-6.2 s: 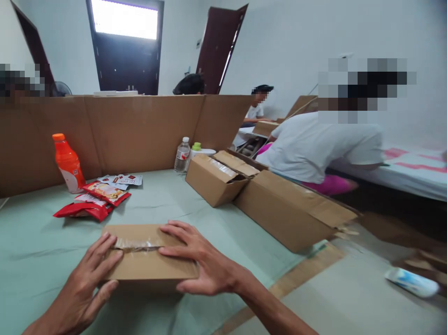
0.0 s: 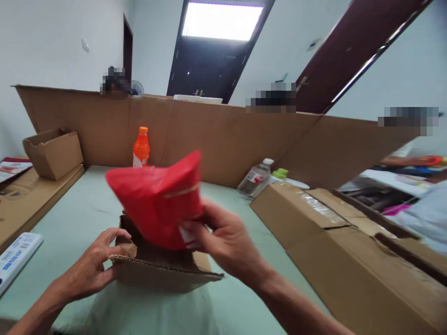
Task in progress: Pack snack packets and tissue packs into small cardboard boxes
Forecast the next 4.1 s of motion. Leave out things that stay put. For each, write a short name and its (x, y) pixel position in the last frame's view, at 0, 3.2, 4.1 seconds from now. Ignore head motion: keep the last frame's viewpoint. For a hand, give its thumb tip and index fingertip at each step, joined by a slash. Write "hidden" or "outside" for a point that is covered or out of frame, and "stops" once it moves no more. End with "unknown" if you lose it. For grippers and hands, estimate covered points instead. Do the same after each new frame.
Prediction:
small cardboard box with torn flaps: (164, 261) (183, 261) (176, 255)
red snack packet with yellow picture: (159, 203) (174, 254) (174, 254)
flat white patterned pack: hidden (243, 224) (173, 244)
left hand: (118, 260)/(133, 264) (138, 261)/(151, 258) (131, 255)/(139, 253)
right hand: (187, 219)/(183, 219) (238, 240)/(227, 250) (227, 230)/(214, 233)

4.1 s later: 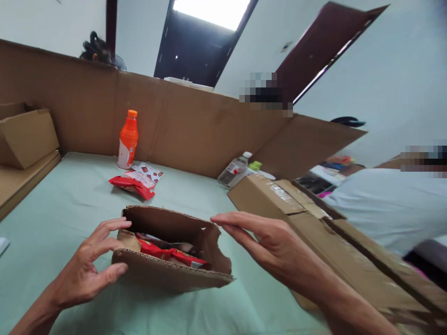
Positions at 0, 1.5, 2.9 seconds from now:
small cardboard box with torn flaps: (171, 256) (168, 242) (257, 189)
left hand: (121, 260)/(131, 256) (130, 235)/(137, 224) (150, 250)/(154, 239)
right hand: (226, 227)/(210, 229) (193, 291)/(176, 246) (247, 198)/(254, 188)

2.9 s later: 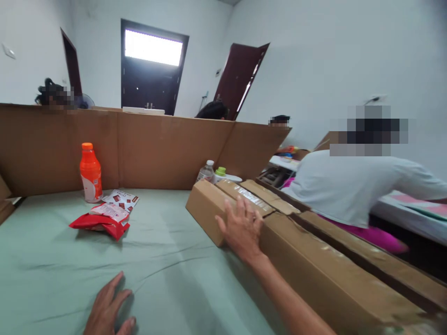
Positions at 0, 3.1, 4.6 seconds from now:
small plain cardboard box: hidden (19, 334) outside
red snack packet: (99, 224) (99, 224) (125, 238)
left hand: (128, 314)/(132, 294) outside outside
right hand: (220, 215)/(223, 202) outside/(126, 288) (138, 231)/(135, 235)

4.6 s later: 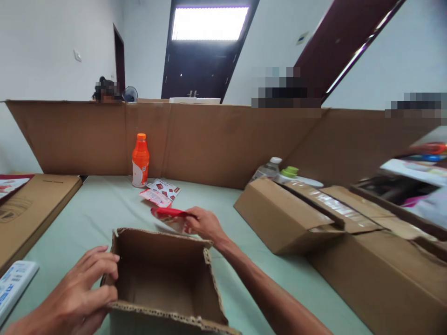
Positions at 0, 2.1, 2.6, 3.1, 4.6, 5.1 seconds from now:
small plain cardboard box: (164, 284) hidden (187, 299) (187, 294) hidden hidden
red snack packet: (172, 218) (177, 298) stops
pink and white snack packet: (156, 197) (158, 197) (179, 190) (189, 258) (164, 277) (164, 277)
flat white patterned pack: (165, 189) (165, 189) (165, 189) (165, 189) (169, 187) (191, 263)
right hand: (185, 214)/(181, 217) (169, 201)/(166, 195) (188, 193)/(183, 197) (217, 249)/(218, 274) (172, 195)/(174, 193) (234, 257)/(223, 274)

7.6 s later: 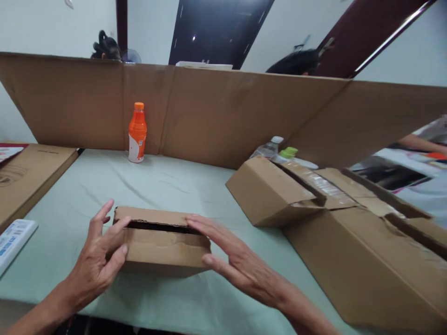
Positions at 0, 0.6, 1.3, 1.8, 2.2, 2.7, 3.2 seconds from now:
small plain cardboard box: (162, 244) (155, 238) (271, 266) (352, 280) (332, 258) (328, 255) (323, 253)
left hand: (119, 241)/(131, 219) (114, 253)/(133, 232) (212, 230)/(229, 227) (296, 269)/(298, 231) (291, 287)/(298, 264) (221, 297)/(228, 285) (171, 291)/(180, 269)
right hand: (199, 253)/(183, 221) (197, 265)/(175, 238) (298, 316)/(300, 283) (373, 315)/(396, 298) (360, 287)/(377, 277) unknown

